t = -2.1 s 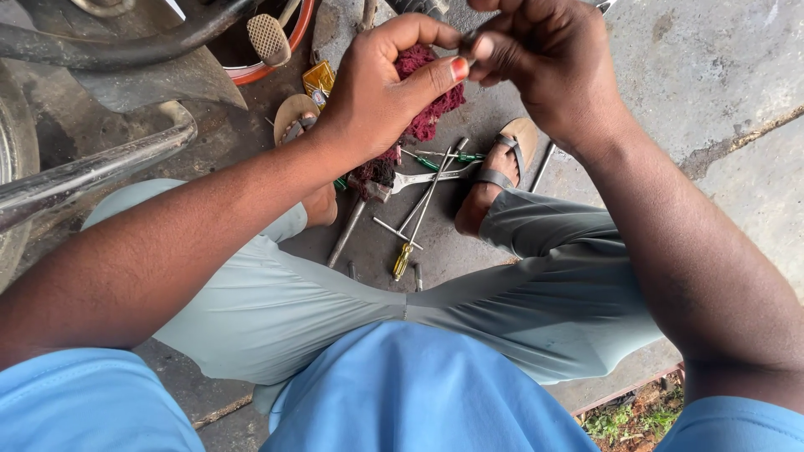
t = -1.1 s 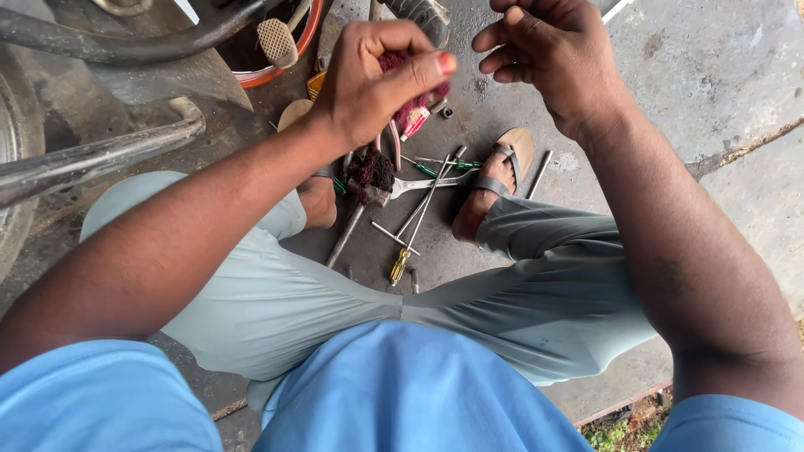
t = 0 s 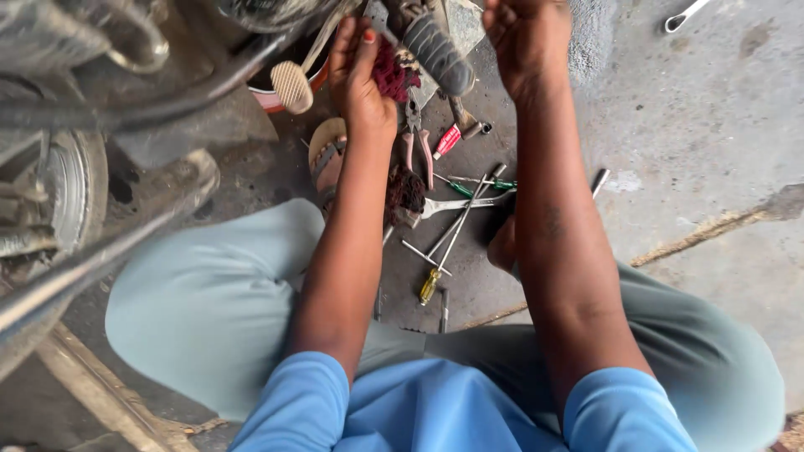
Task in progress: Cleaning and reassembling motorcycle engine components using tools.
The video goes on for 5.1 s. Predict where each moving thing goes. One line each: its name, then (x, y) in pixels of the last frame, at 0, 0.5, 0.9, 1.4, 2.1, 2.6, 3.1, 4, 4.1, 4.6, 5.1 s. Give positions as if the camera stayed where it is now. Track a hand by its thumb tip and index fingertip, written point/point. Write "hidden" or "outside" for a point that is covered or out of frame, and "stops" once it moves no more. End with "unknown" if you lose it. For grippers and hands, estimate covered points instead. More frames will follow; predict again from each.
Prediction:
maroon cotton rag: (392, 73) (391, 44) (393, 38) (393, 56) (399, 74) (394, 66) (398, 66) (398, 52) (396, 54) (392, 50) (389, 63)
left hand: (370, 38)/(355, 19) (354, 8)/outside (353, 5)/outside (371, 10)/outside (384, 29)/(388, 24) (372, 26)/(379, 29) (378, 26)/(388, 21) (378, 13)/(373, 3) (379, 14)/outside (376, 13)/(375, 4) (361, 44)/(369, 39)

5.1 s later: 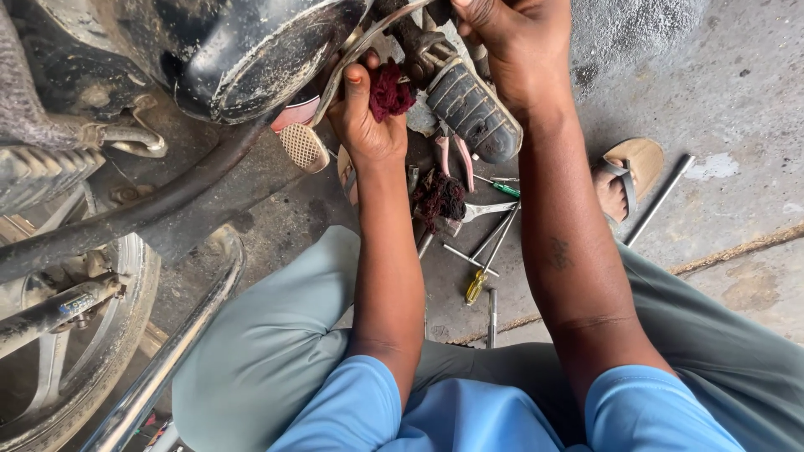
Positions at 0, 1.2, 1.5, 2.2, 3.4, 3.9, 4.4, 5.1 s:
maroon cotton rag: (388, 92) (398, 76) (398, 77) (396, 67) (391, 68) stops
left hand: (351, 80)/(362, 63) (371, 39)/(366, 14) (372, 37)/(368, 18) (373, 27)/(362, 6) (364, 30)/(360, 17) (367, 26)/(357, 14) (365, 31)/(357, 25) (364, 31)/(349, 18)
right hand: outside/(458, 6) (457, 3)/(435, 5) (454, 3)/(422, 8) (460, 2)/(451, 17) outside/(531, 5) outside/(519, 8) outside/(517, 10) (514, 3)/(511, 20)

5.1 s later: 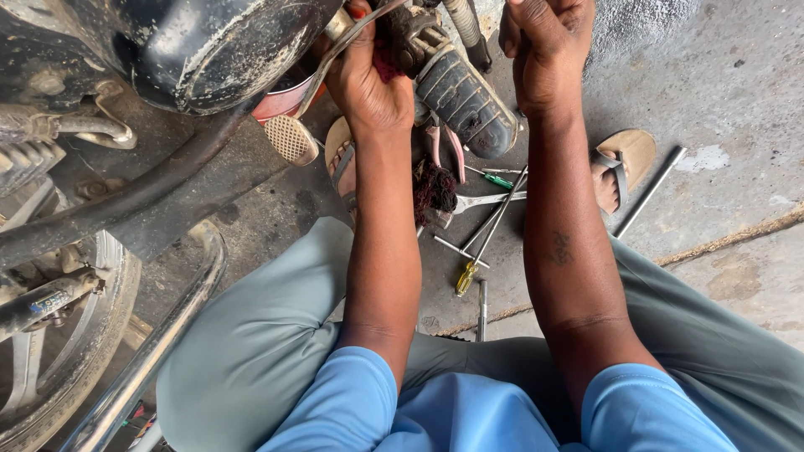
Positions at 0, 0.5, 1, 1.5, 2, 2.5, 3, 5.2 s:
maroon cotton rag: (386, 62) (389, 61) (404, 88) (389, 84) (429, 78) (473, 72) (419, 145) hidden
large open-end spanner: (490, 198) (490, 198) (490, 198) (490, 198) (490, 198) (490, 198) (490, 198) (496, 151)
left hand: (362, 22)/(347, 7) (362, 25)/(348, 13) (380, 51)/(360, 38) (333, 69)/(357, 59) (403, 101)/(437, 81) (387, 179)/(402, 163) (385, 208)/(383, 197) unknown
right hand: outside/(514, 14) outside/(514, 19) (514, 1)/(513, 18) (531, 11)/(528, 25) (458, 115)/(435, 118) (473, 67)/(470, 66) (421, 149)/(424, 128) (502, 141)/(515, 148)

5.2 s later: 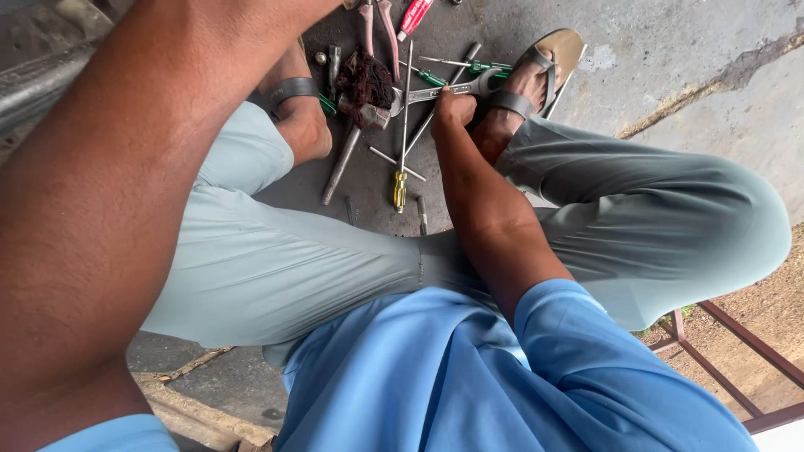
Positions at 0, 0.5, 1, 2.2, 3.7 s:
large open-end spanner: (440, 92) (419, 47) stops
T-handle socket wrench: (430, 118) (439, 92) (454, 74) (433, 59) outside
right hand: (443, 84)/(455, 95) (419, 113)/(433, 113) (433, 104)/(454, 109) (432, 98)/(434, 100) outside

